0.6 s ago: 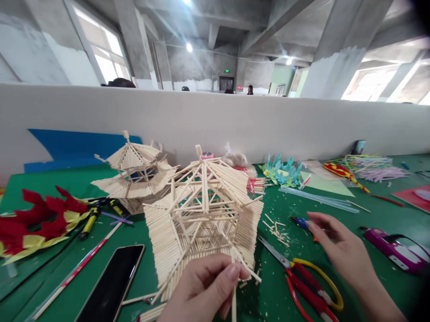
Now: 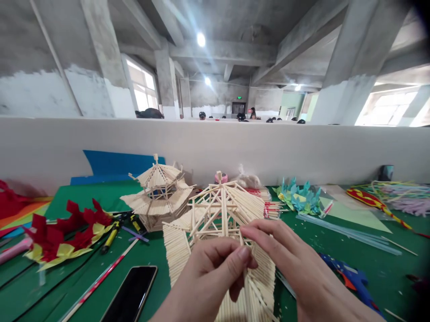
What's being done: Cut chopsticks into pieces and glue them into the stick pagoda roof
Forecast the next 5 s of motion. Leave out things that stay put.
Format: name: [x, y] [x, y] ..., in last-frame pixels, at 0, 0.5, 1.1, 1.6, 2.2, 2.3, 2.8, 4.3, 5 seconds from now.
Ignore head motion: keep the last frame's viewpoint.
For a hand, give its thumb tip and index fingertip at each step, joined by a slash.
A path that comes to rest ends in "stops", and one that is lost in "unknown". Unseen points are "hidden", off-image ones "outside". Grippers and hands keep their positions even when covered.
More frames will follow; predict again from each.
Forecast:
short cut chopstick piece: [245, 264] [223, 214] [223, 215] [223, 213] [223, 213] [224, 213] [224, 212] [223, 209] [224, 209]
left hand: [250, 246]/[256, 269] [201, 242]/[207, 227] [212, 235]/[223, 224] [217, 236]/[225, 227] [217, 239]/[225, 227] [217, 239]/[225, 228] [218, 240]/[228, 227] [222, 232]/[230, 226] [224, 235]/[230, 228]
right hand: [253, 311]/[242, 231] [236, 253]/[230, 193] [229, 242]/[224, 193] [229, 239]/[224, 193] [231, 232]/[225, 190] [230, 233]/[225, 189] [233, 241]/[229, 189] [236, 203]/[224, 193] [237, 204]/[224, 189]

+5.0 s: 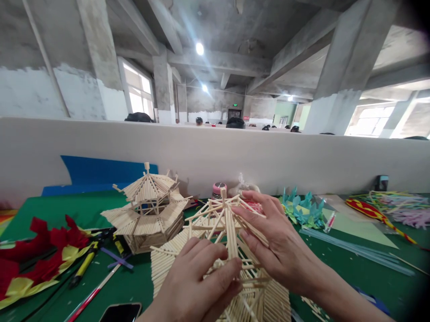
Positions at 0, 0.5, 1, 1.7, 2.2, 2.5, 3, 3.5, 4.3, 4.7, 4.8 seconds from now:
left hand: [234, 278]/[242, 267] [234, 273]/[244, 265] [235, 274]/[242, 265] [232, 273]/[242, 263] [233, 271]/[243, 264] [233, 271]/[243, 264] [231, 275]/[243, 264] [232, 274]/[243, 264] [223, 284]/[235, 271] [241, 251]/[244, 227] [245, 247]/[243, 219]
right hand: [248, 231]/[231, 211] [248, 229]/[231, 216] [247, 230]/[228, 216] [234, 208]/[234, 210] [233, 211]/[234, 212] [233, 210]/[234, 212] [238, 201]/[234, 202] [231, 209]/[229, 207] [347, 220]/[332, 209] [312, 241]/[300, 230] [304, 245]/[293, 232]

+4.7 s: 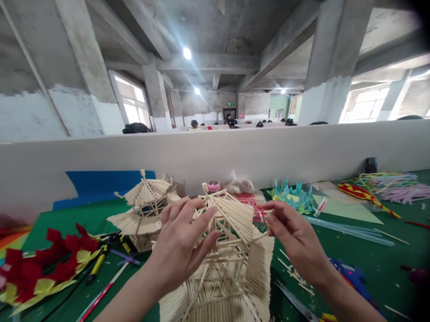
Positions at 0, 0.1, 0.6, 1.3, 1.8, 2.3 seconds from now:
large unfinished stick pagoda: [218, 261] [218, 261] [218, 261] [218, 261] [220, 256] [223, 245]
left hand: [214, 231]/[218, 213] [220, 228]/[219, 208] [214, 220]/[219, 207] unknown
right hand: [269, 217]/[262, 211] [264, 221]/[257, 213] [261, 227]/[256, 218] [307, 265]/[309, 259] outside outside

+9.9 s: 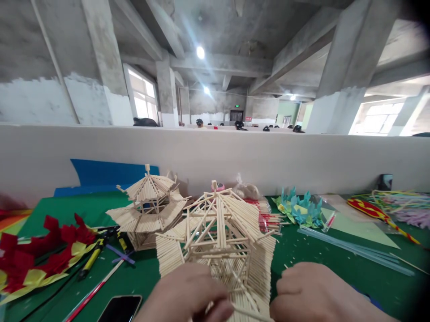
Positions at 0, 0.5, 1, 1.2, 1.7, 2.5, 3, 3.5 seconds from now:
long wooden chopstick: [250, 313] [244, 257] [234, 255] [233, 255] [233, 254] [229, 259] stops
left hand: [226, 286]/[228, 295] [203, 224]/[215, 218] [210, 213]/[223, 209] [208, 213]/[222, 211] [207, 214]/[226, 208] [211, 216]/[228, 212] stops
right hand: [269, 313]/outside [240, 266]/[248, 300] [230, 257]/[235, 286] [229, 262]/[235, 288] [228, 261]/[232, 286] [226, 261]/[229, 288] [227, 261]/[237, 290] [229, 263]/[239, 291]

